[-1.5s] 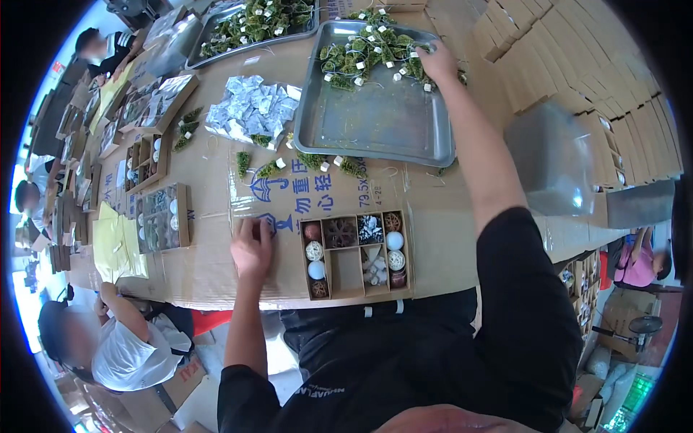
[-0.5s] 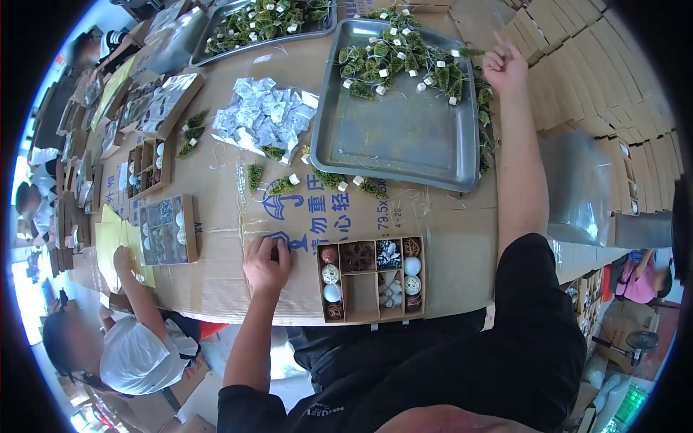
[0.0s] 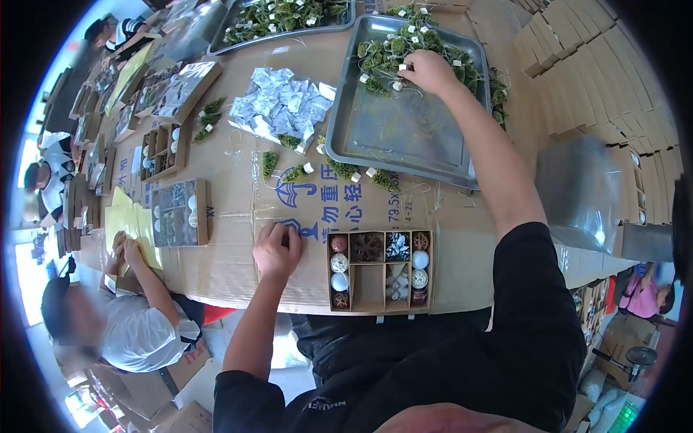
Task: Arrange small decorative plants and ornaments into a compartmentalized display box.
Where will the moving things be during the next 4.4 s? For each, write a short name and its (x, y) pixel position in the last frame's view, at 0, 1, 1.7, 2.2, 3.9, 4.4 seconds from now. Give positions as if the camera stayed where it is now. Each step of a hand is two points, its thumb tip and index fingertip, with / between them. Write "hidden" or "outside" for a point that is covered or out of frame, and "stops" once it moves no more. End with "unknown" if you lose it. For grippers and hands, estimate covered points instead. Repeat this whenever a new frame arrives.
bunch of miniature green trees: (470, 94) (406, 252) (403, 309) (358, 291) (369, 268) (364, 263)
small white desiccant packet: hidden hidden hidden hidden (361, 182) (378, 259)
left hand: (292, 229)/(287, 237) (410, 263)/(395, 240) (415, 303)/(417, 292) (373, 286)/(353, 261) (385, 301)/(385, 281) (385, 294)/(377, 270)
right hand: (398, 73)/(408, 68) (433, 251)/(433, 251) (423, 317)/(431, 318) (394, 322)/(399, 302) (367, 189)/(378, 189) (380, 268)/(389, 267)

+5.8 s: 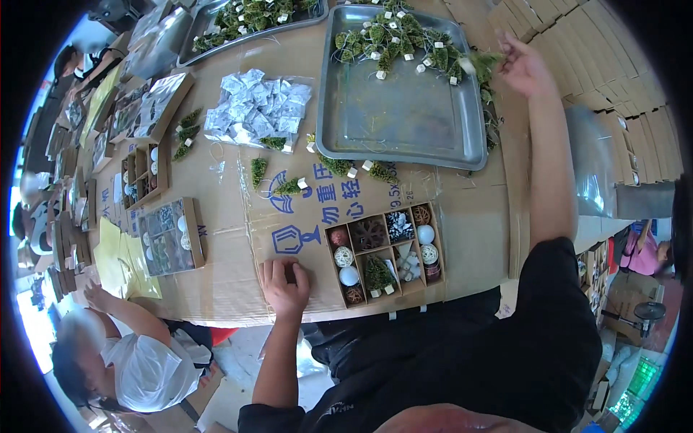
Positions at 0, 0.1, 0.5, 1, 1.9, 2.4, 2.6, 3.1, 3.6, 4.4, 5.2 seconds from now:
bunch of miniature green trees: (479, 65) (459, 31) (475, 44) (473, 56) (464, 99) (503, 156) (496, 159) (457, 238) (434, 257) (427, 234) (419, 267)
left hand: (294, 265)/(292, 263) (292, 267)/(291, 266) (291, 264)/(289, 263) (288, 260)/(287, 258) (448, 122)/(441, 115) (434, 145)/(418, 160) (436, 37)/(421, 19) (460, 243)/(462, 226) (413, 253)/(396, 242) (422, 228)/(433, 199) (413, 271)/(433, 242)
right hand: (505, 34)/(500, 37) (509, 16)/(501, 15) (421, 43)/(427, 41) (448, 31)/(458, 32) (527, 47)/(501, 46) (516, 116)/(503, 123) (507, 124)/(497, 128) (503, 237)/(500, 226) (420, 217)/(454, 203) (459, 217)/(456, 174) (468, 256)/(455, 216)

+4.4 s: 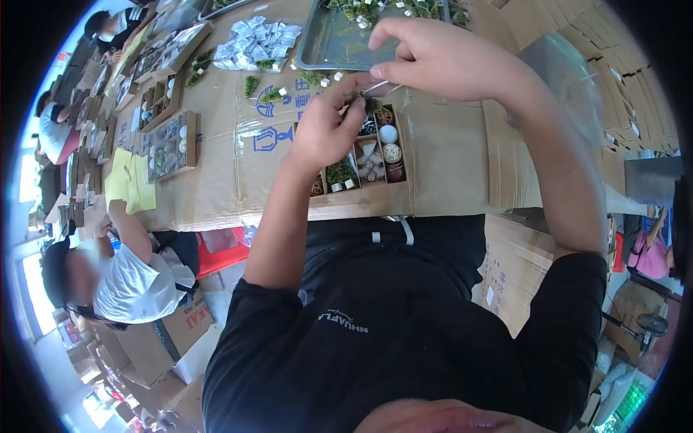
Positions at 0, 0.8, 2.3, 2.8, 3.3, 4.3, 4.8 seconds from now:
compartmented cardboard ornament box: (351, 150) (351, 150) (351, 150) (351, 150) (351, 150) (344, 165) (212, 164)
bunch of miniature green trees: (369, 106) (356, 127) (342, 178) (333, 156) (335, 165) (335, 165) hidden
clear plastic lid: hidden hidden hidden (550, 73) (588, 54) (345, 165) (210, 165)
left hand: (363, 100)/(374, 77) (359, 144)/(379, 119) (332, 213)/(353, 160) (348, 209)/(354, 165) (334, 206)/(338, 172) (304, 177)/(289, 166) (280, 165)/(253, 139)
right hand: (381, 68)/(381, 44) (383, 89)/(360, 51) (344, 188)/(339, 202) (565, 101)/(576, 101) (604, 102)/(603, 102) (389, 141)/(404, 135) (388, 105)/(385, 91)

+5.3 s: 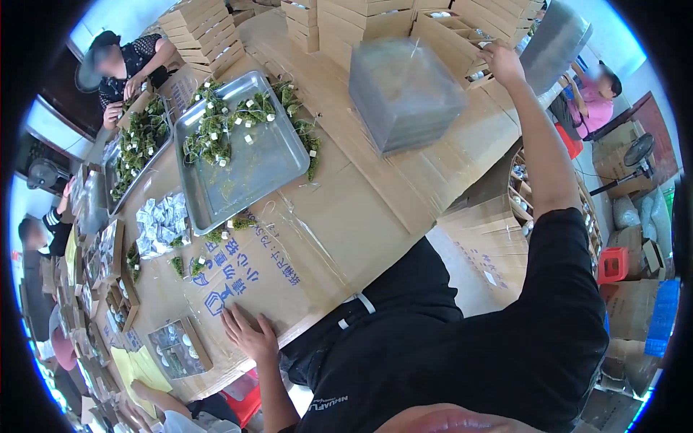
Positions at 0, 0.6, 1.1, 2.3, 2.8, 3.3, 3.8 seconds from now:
compartmented cardboard ornament box: (457, 45) (440, 38) (290, 284) (296, 282) stops
bunch of miniature green trees: hidden hidden hidden hidden (237, 96) (245, 142) (291, 89)
left hand: (259, 317)/(231, 305) (254, 326)/(230, 312) (232, 315)/(222, 304) (237, 317)/(227, 307) (235, 316)/(225, 306) (225, 293)/(223, 290) (232, 293)/(231, 291)
right hand: (480, 53)/(483, 44) (483, 79)/(485, 72) (365, 283)/(356, 284) (233, 108)/(246, 96) (218, 76)/(224, 79) (231, 63)/(221, 79) (225, 109)/(231, 92)

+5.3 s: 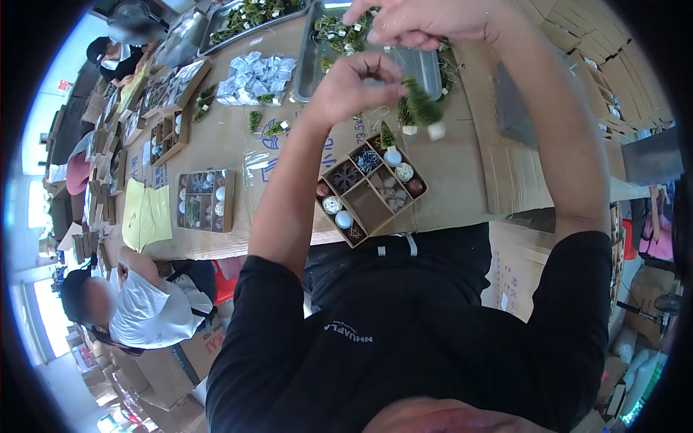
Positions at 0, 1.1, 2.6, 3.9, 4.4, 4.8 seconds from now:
bunch of miniature green trees: (420, 109) (398, 119) (361, 201) (353, 210) stops
miniature green trees with white bases: (388, 136) (388, 136) (388, 136) (382, 171) (369, 170) (396, 128)
left hand: (401, 96)/(398, 82) (407, 138)/(407, 102) (390, 223)/(370, 182) (375, 174)/(369, 162) (360, 174)/(358, 169) (319, 169)/(312, 154)
right hand: (380, 40)/(358, 27) (368, 68)/(325, 32) (369, 184)/(369, 183) (374, 138)/(371, 137) (386, 138)/(389, 149) (427, 83)/(410, 72)

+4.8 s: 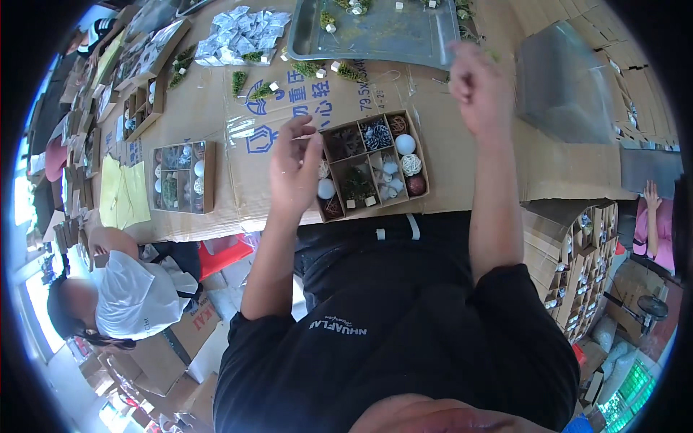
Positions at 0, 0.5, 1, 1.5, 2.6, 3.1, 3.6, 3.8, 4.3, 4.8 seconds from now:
miniature green trees with white bases: (408, 95) (438, 55) (395, 50) (405, 44) (347, 180) (351, 174) (355, 169) (360, 169) hidden hidden
left hand: (317, 138)/(309, 119) (305, 138)/(301, 123) (343, 110)/(333, 91) (345, 136)/(336, 116) (333, 150)/(353, 147) (370, 206)/(404, 185) (354, 222)/(379, 178) (355, 215)/(377, 175) (361, 222)/(377, 176) (369, 217)/(368, 175)
right hand: (458, 51)/(436, 36) (394, 78)/(408, 76) (392, 73)/(401, 73) (369, 67)/(377, 68) (367, 204)/(359, 193) (367, 191)/(366, 215) (367, 190)/(364, 200) (368, 193)/(362, 200) (268, 31)/(276, 28) (262, 47)/(262, 47)

